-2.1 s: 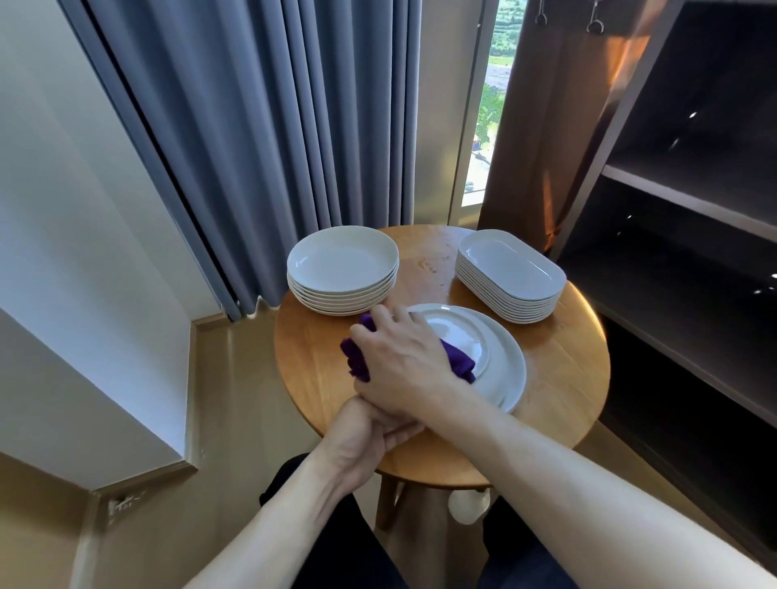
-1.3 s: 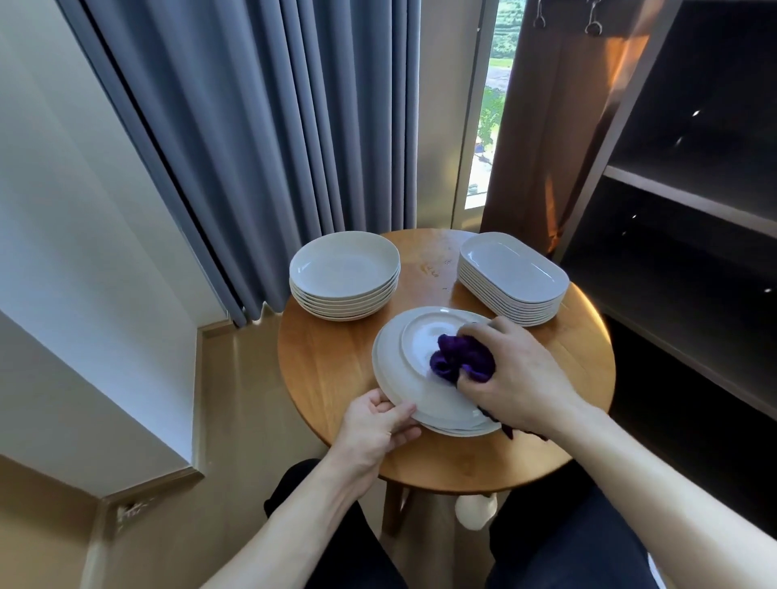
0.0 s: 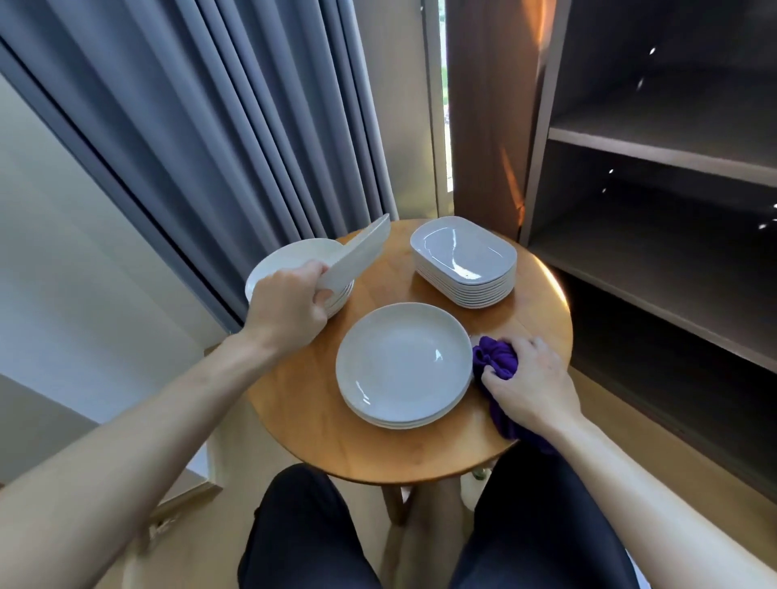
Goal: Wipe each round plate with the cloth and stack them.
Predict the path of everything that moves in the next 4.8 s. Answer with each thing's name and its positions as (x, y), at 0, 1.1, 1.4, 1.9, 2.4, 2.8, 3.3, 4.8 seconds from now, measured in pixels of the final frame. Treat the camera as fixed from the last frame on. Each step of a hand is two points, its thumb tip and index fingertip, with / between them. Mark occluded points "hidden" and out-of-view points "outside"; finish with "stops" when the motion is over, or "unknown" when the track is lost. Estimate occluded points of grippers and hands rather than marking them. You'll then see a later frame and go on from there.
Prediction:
purple cloth: (500, 374) (497, 372) (499, 373) (476, 328) (472, 353) (482, 405) (395, 313) (377, 356)
round white plate: (352, 259) (294, 271) stops
round white plate: (404, 362) (404, 362) (404, 361) (384, 391) (377, 396) (370, 376) stops
left hand: (323, 287)/(323, 279) (310, 336)/(308, 299) (361, 388)/(346, 346) (360, 420)/(315, 374) (388, 474)/(308, 377) (384, 441)/(308, 361) (375, 444)/(309, 360) (370, 438)/(315, 366)
right hand: (482, 363)/(499, 338) (479, 361)/(496, 336) (481, 362)/(496, 340) (466, 327)/(483, 303) (450, 369)/(436, 337) (477, 415)/(463, 388) (389, 324)/(399, 293) (356, 370)/(369, 345)

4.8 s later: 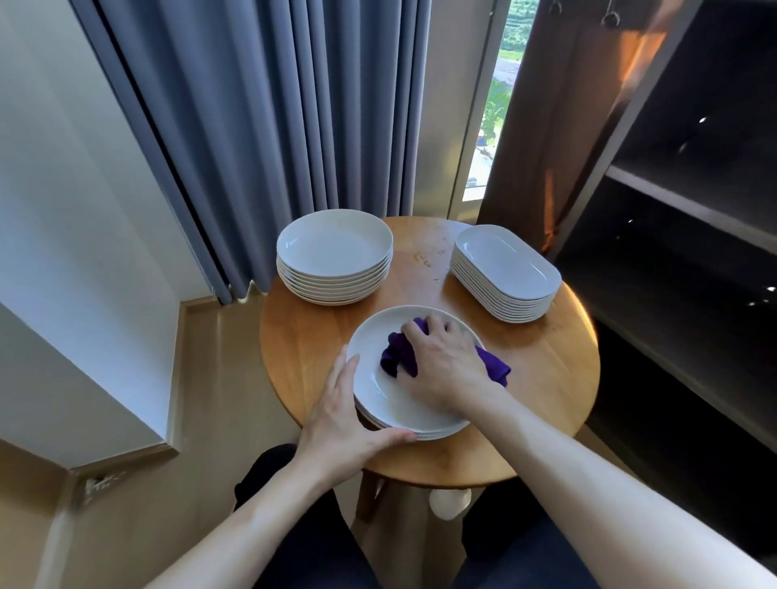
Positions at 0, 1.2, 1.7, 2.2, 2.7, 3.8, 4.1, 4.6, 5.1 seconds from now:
purple cloth: (419, 350) (523, 417) (516, 424) (520, 419) (521, 420) (460, 332) (393, 343) (423, 333) (420, 356)
round white plate: (415, 369) (420, 371) (424, 368) (427, 326) (419, 356) (410, 371) stops
left hand: (420, 433)/(355, 346) (408, 429)/(402, 422) (413, 422)/(407, 418) (386, 336)/(408, 347) (357, 340)/(384, 335) (376, 385)/(355, 356) (377, 383)/(354, 352) (376, 379)/(354, 349) (383, 378)/(355, 349)
right hand: (395, 360)/(410, 336) (531, 388)/(521, 381) (521, 395)/(513, 388) (529, 391)/(523, 400) (525, 390)/(521, 398) (457, 329)/(462, 299) (378, 354)/(384, 321) (412, 335)/(426, 312) (402, 341)/(392, 321)

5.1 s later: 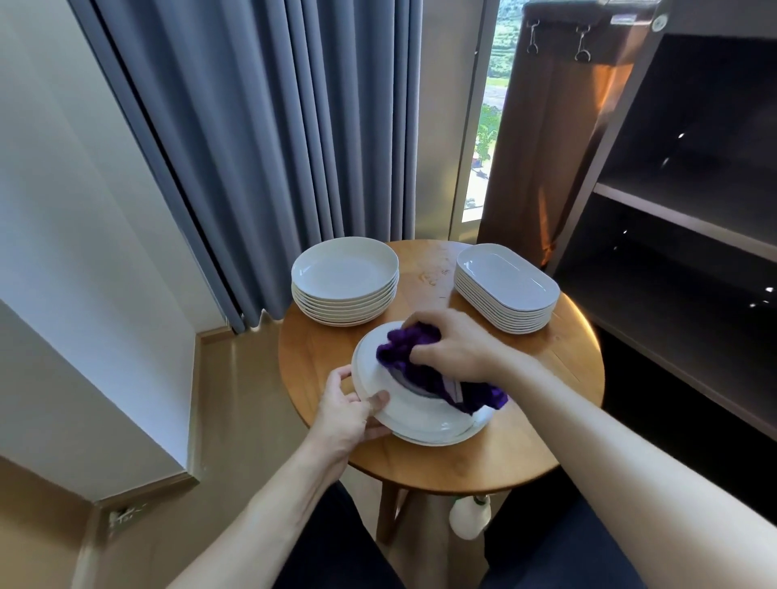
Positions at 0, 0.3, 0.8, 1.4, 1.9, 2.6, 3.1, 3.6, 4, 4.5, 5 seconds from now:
purple cloth: (427, 368) (352, 323) (379, 333) (462, 356) (411, 400) (391, 337) (430, 395) (521, 408) (511, 395) stops
round white plate: (419, 380) (415, 383) (414, 384) (414, 382) (416, 377) (418, 383) (414, 378) (419, 380) (422, 379) (423, 319) (437, 288)
left hand: (394, 391)/(366, 366) (389, 390)/(366, 364) (390, 397)/(366, 373) (384, 399)/(362, 378) (380, 395)/(376, 369) (402, 398)/(371, 376) (401, 407)/(366, 376) (397, 411)/(368, 379) (402, 405)/(371, 367) (404, 335)/(394, 291) (415, 312)/(433, 279)
right hand: (410, 355)/(400, 337) (352, 325)/(351, 294) (364, 328)/(378, 315) (459, 341)/(464, 330) (394, 433)/(416, 349) (376, 313)/(410, 298) (415, 380)/(434, 350) (520, 406)/(537, 370) (483, 441)/(511, 360) (493, 426)/(515, 362) (494, 426)/(518, 362)

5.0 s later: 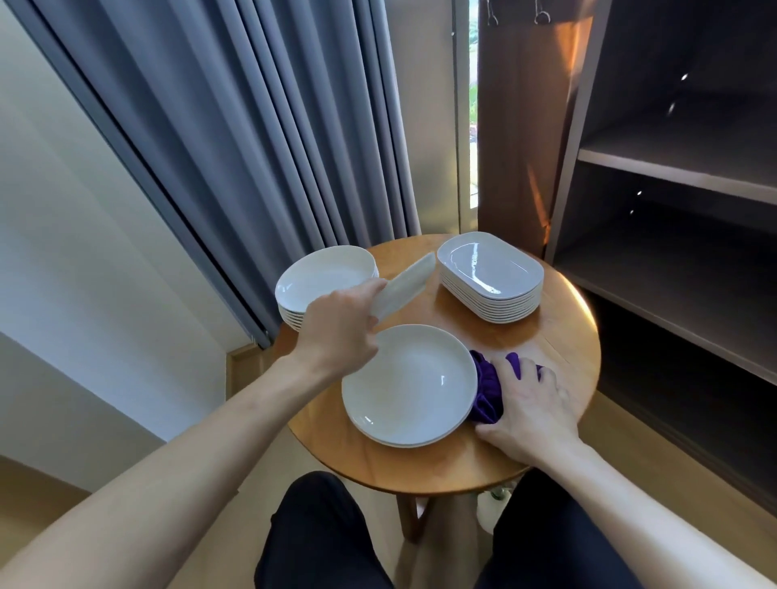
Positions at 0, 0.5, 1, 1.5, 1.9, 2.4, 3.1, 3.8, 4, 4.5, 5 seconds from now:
purple cloth: (492, 386) (488, 386) (483, 381) (494, 382) (493, 377) (505, 373) (398, 341) (372, 402) (387, 411) (429, 367) (389, 381)
round white plate: (398, 289) (355, 273) (323, 270) (324, 274) stops
round white plate: (409, 384) (409, 384) (409, 384) (409, 384) (409, 384) (409, 384) (360, 383) (378, 384) (400, 393) (411, 397) (422, 396)
left hand: (369, 317)/(384, 282) (345, 314)/(371, 291) (318, 295)/(336, 282) (331, 308)/(347, 284) (354, 328)/(359, 311) (395, 434)/(352, 363) (393, 448)/(333, 362) (391, 451)/(352, 369) (400, 461)/(376, 393) (407, 461)/(385, 400) (409, 462)/(390, 400)
right hand: (471, 422)/(494, 353) (467, 421)/(493, 351) (461, 414)/(489, 353) (472, 413)/(500, 354) (472, 406)/(499, 352) (485, 387)/(505, 349) (387, 360)/(412, 327) (363, 414)/(378, 392) (376, 424)/(394, 400) (418, 374)/(436, 351) (381, 406)/(401, 372)

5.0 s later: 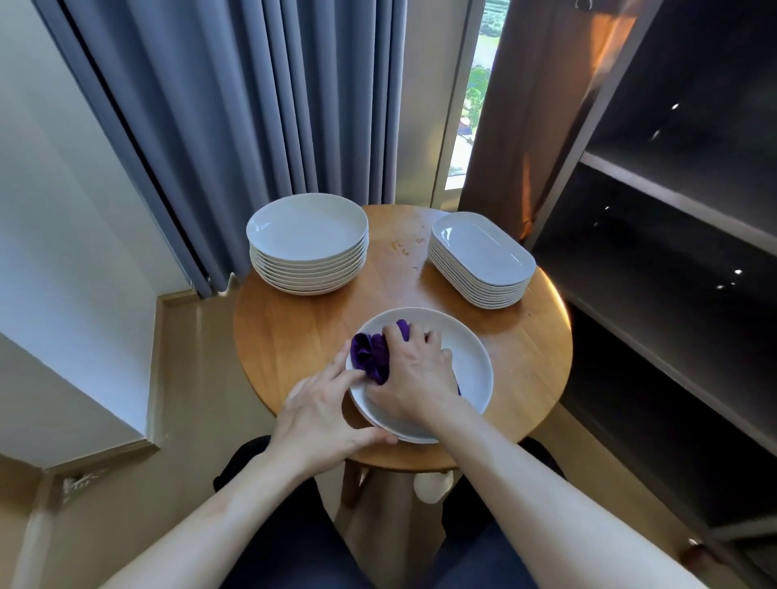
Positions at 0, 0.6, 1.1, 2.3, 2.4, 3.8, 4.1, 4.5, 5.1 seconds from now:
purple cloth: (376, 352) (486, 366) (496, 377) (495, 378) (496, 377) (499, 375) (501, 375) (464, 368) (392, 327)
round white plate: (421, 373) (415, 372) (413, 372) (412, 365) (411, 365) (405, 361) (404, 364) stops
left hand: (401, 438)/(379, 372) (398, 435)/(407, 417) (393, 430)/(403, 418) (389, 418)/(395, 412) (389, 416)/(395, 411) (350, 368)/(373, 361) (346, 368)/(369, 368) (361, 387)/(368, 388) (360, 376)/(366, 381)
right hand: (366, 377)/(390, 344) (464, 380)/(485, 341) (481, 388)/(499, 358) (477, 383)/(505, 354) (476, 383)/(505, 354) (478, 385)/(503, 358) (482, 384)/(503, 360) (445, 373)/(464, 337) (367, 320)/(381, 298)

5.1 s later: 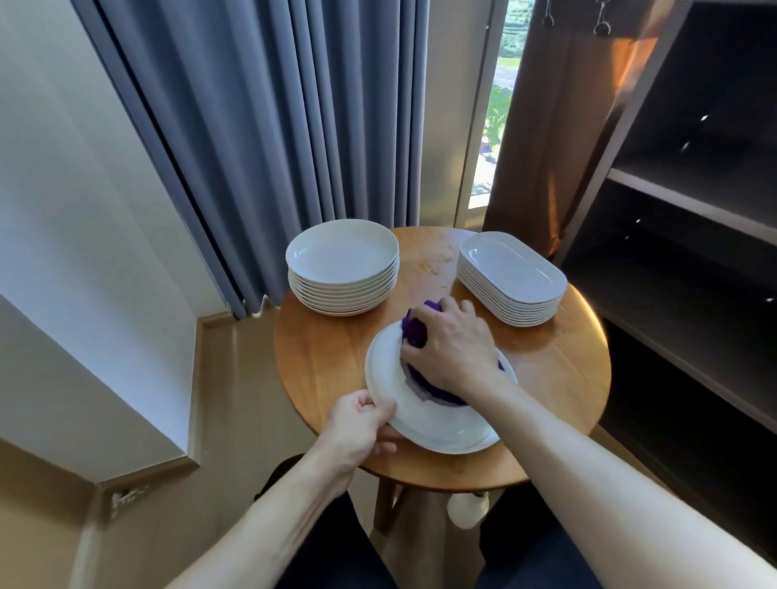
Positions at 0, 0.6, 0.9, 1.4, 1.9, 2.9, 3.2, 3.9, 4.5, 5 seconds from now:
purple cloth: (425, 346) (455, 401) (414, 362) (432, 354) (491, 387) (382, 370) (409, 359) (505, 427) (513, 430) (525, 433)
round white plate: (433, 384) (432, 380) (435, 379) (432, 387) (429, 380) (435, 379) (435, 384) (434, 381) (428, 372) (425, 294)
left hand: (396, 395)/(401, 399) (392, 398)/(395, 398) (381, 414)/(396, 407) (388, 402)/(392, 400) (388, 400)/(391, 397) (363, 365)/(399, 378) (404, 402)/(402, 400) (408, 408)/(399, 398) (400, 397)/(393, 377) (400, 322)/(403, 296)
right hand: (401, 339)/(413, 318) (430, 410)/(443, 384) (351, 365)/(360, 339) (387, 311)/(406, 303) (458, 330)/(482, 342) (361, 374)/(391, 347) (399, 331)/(431, 309) (500, 399)/(507, 384) (518, 389)/(525, 381) (525, 384)/(529, 380)

